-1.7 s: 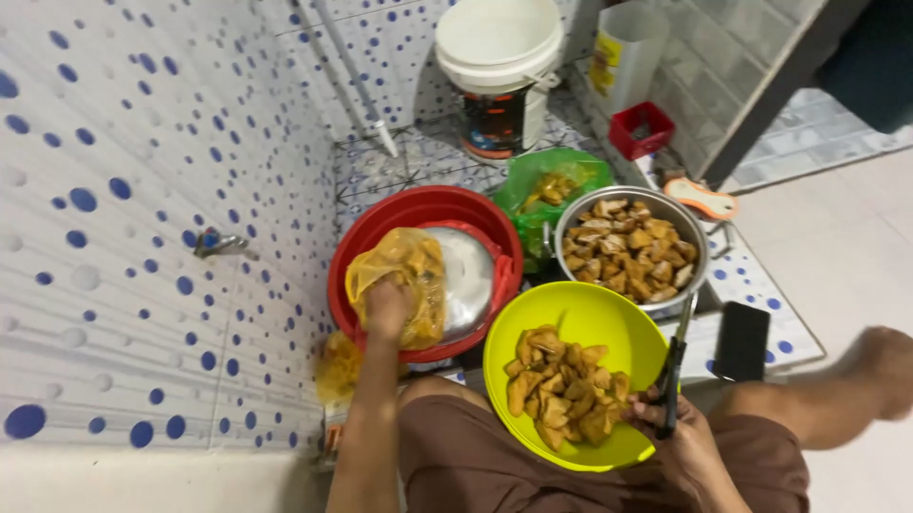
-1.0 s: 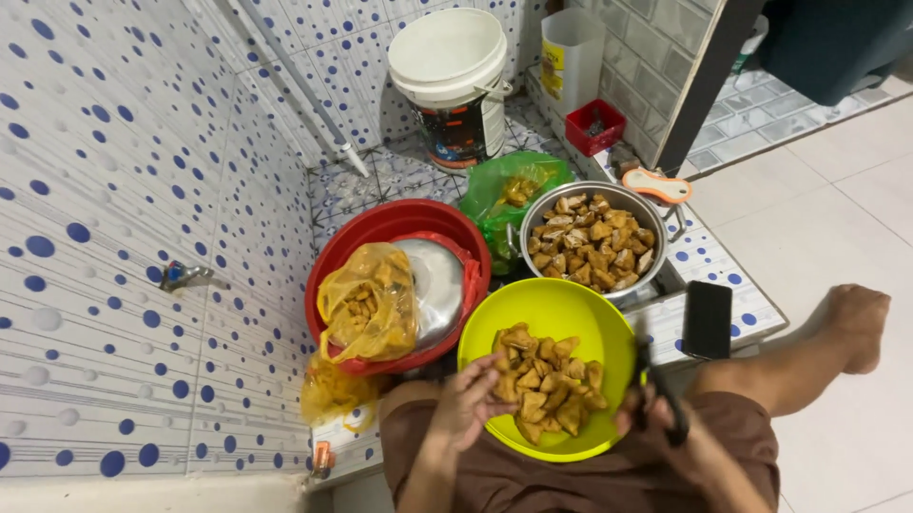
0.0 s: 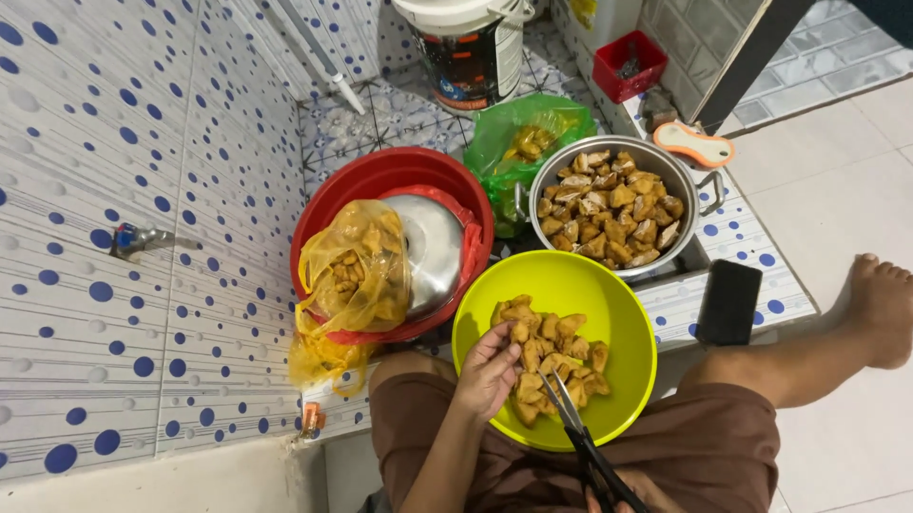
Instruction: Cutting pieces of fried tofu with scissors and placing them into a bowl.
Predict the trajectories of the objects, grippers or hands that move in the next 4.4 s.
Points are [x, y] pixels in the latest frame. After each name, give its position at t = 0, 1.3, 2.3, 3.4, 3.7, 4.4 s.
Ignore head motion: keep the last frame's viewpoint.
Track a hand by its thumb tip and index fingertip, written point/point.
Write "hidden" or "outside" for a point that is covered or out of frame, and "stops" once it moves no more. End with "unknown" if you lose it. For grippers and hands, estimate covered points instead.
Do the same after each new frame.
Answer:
left hand: [516, 351]/[518, 325] [523, 360]/[523, 337] [526, 366]/[528, 345] [532, 365]/[537, 343] [531, 365]/[535, 343] [521, 365]/[526, 342]
right hand: [618, 508]/[599, 509] [608, 492]/[597, 501] [609, 485]/[603, 500] [615, 474]/[603, 498] [598, 485]/[603, 495] [609, 483]/[605, 501]

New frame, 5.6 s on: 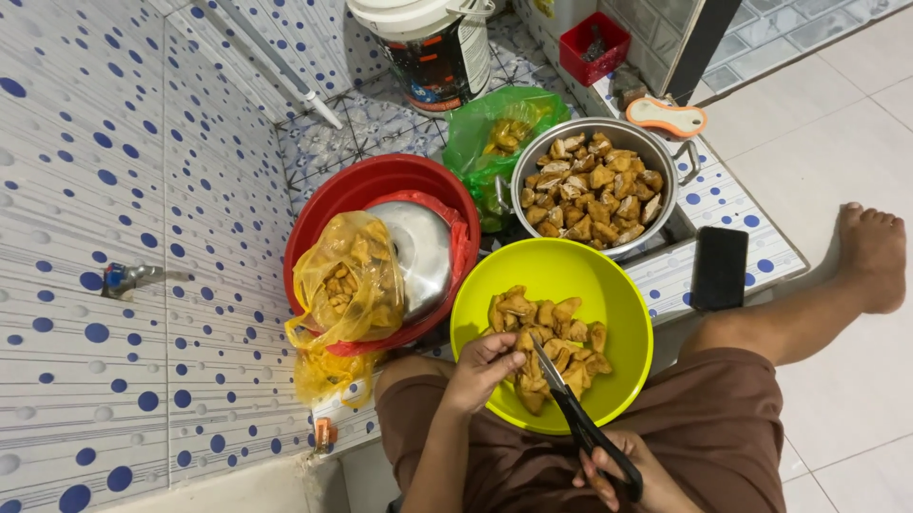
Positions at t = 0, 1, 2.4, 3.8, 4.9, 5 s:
black-handled scissors: [571, 406] [615, 388] [592, 336] [648, 347] [619, 370] [615, 369]
fried tofu piece: hidden hidden hidden [329, 307] [557, 395] [560, 387]
left hand: [520, 359]/[523, 344] [509, 361]/[499, 342] [537, 393]/[544, 378] [321, 312]/[325, 314] [543, 394]/[555, 373] [550, 390]/[554, 365]
right hand: [594, 451]/[593, 472] [648, 433]/[619, 447] [564, 390]/[568, 381] [624, 391]/[626, 389] [578, 423]/[587, 404] [580, 419]/[589, 395]

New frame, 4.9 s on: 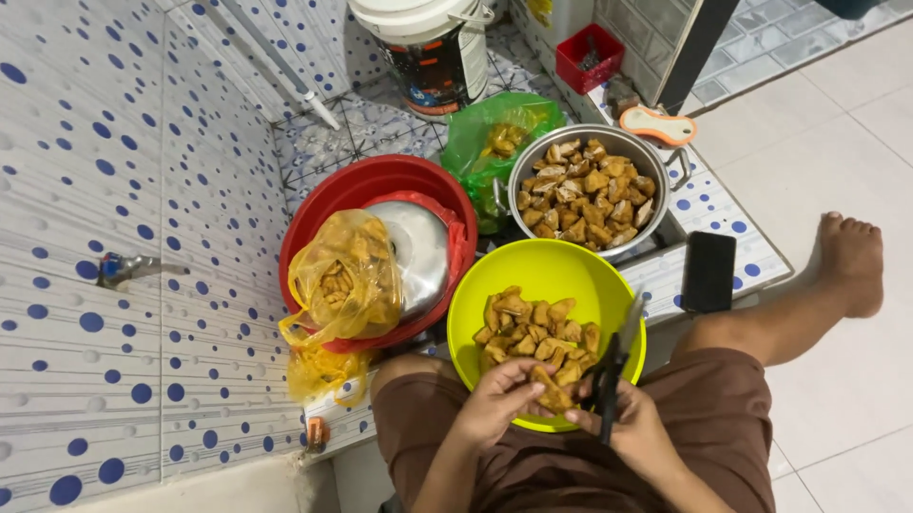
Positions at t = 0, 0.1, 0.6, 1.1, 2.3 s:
black-handled scissors: [613, 366] [609, 366] [604, 369] [567, 427] [565, 415]
fried tofu piece: [552, 390] [555, 383] [533, 365] [502, 334] [511, 331]
left hand: [539, 389]/[550, 369] [545, 385]/[549, 361] [533, 364]/[526, 348] [495, 338]/[492, 321] [518, 352]/[510, 322]
right hand: [572, 419]/[581, 400] [574, 415]/[583, 392] [573, 432]/[576, 416] [610, 499]/[592, 496] [598, 480]/[594, 486]

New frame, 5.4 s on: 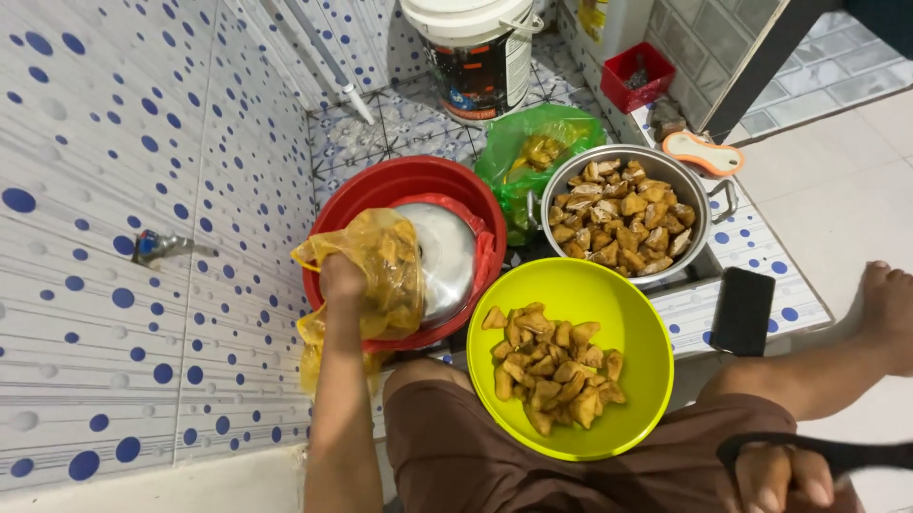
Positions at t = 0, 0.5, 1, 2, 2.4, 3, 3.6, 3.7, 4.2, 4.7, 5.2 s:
black-handled scissors: [842, 456] [709, 399] [639, 402] [629, 400] [584, 458] [581, 455] [578, 452] [576, 449] [580, 442] stops
fried tofu piece: hidden [408, 303] [535, 387] [568, 397] [524, 369] [519, 377] [521, 379] [521, 378] [533, 367] [551, 381] [536, 380]
left hand: [349, 269]/[350, 267] [415, 325]/[410, 295] [541, 405]/[536, 368] [552, 402]/[547, 373] [517, 378]/[511, 351] [512, 383]/[505, 360] [517, 389]/[511, 362] [519, 390]/[514, 361] [531, 384]/[527, 354] [548, 397]/[548, 379] [530, 389]/[530, 365]
right hand: [878, 355]/[898, 270] [691, 484]/[682, 449] [597, 467]/[609, 445] [586, 452]/[597, 431] [622, 506]/outside outside outside outside outside [611, 503]/[616, 508] [604, 498]/[605, 509]

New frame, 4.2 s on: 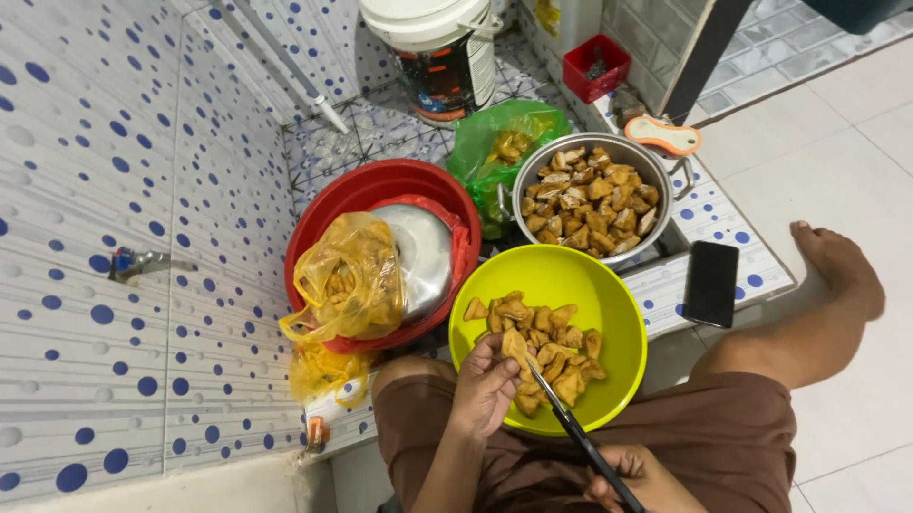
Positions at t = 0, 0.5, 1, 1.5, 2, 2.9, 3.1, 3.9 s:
black-handled scissors: [568, 422] [576, 418] [572, 423] [595, 410] [594, 406] [592, 411] [586, 412] [641, 359]
fried tofu piece: [516, 351] [535, 364] [522, 365] hidden hidden hidden hidden hidden
fried tofu piece: hidden hidden hidden hidden hidden [334, 285] [413, 318] [565, 382]
left hand: [516, 366]/[511, 338] [534, 379]/[533, 362] [517, 374]/[516, 352] [430, 330]/[427, 318] [346, 293]/[349, 283] [336, 293]/[326, 282] [416, 334]/[408, 307] [551, 385]/[548, 371]
right hand: [591, 489]/[597, 493] [600, 477]/[606, 483] [594, 474]/[596, 486] [619, 461]/[613, 472] [619, 457]/[614, 469] [613, 454]/[611, 472] [608, 459]/[605, 473] [594, 409]/[607, 386]

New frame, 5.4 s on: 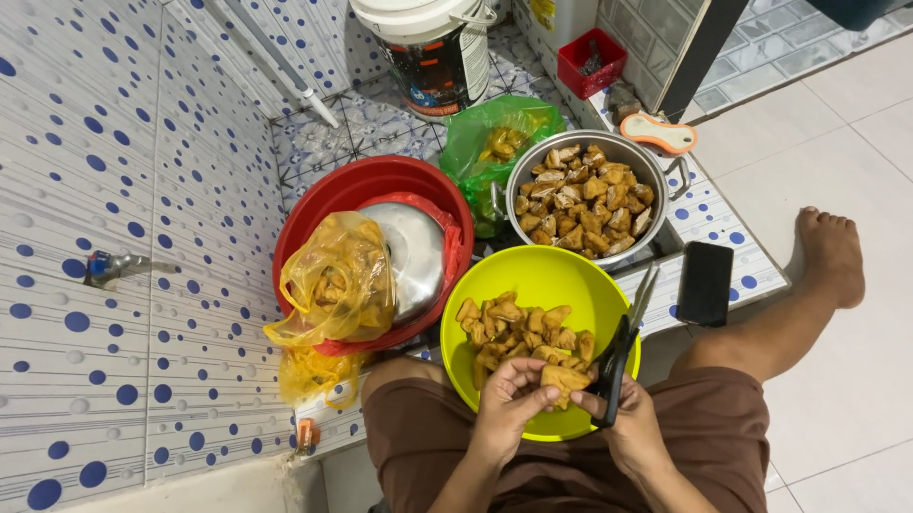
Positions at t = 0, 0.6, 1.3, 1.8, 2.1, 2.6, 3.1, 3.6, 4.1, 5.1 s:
black-handled scissors: [622, 346] [618, 343] [571, 432] [562, 433] [564, 431] [563, 426] [568, 426] [560, 412] [572, 416] [603, 395]
fried tofu piece: [564, 382] [567, 384] [503, 350] [500, 345] [505, 347] [507, 350] [517, 354] [523, 353] hidden hidden
left hand: [553, 392]/[547, 367] [557, 401]/[562, 366] [498, 359]/[491, 335] [493, 354]/[485, 331] [501, 358]/[492, 333] [503, 361]/[494, 335] [514, 369]/[509, 340] [520, 372]/[510, 353] [492, 356]/[490, 336] [355, 295]/[341, 293]
right hand: [578, 400]/[589, 384] [582, 394]/[590, 384] [605, 504]/[589, 493] [607, 506]/[589, 499] [603, 500]/[590, 496] [590, 487]/[598, 492] [601, 486]/[589, 487] [592, 468]/[589, 480] [618, 469]/[587, 483] [640, 439]/[607, 455]

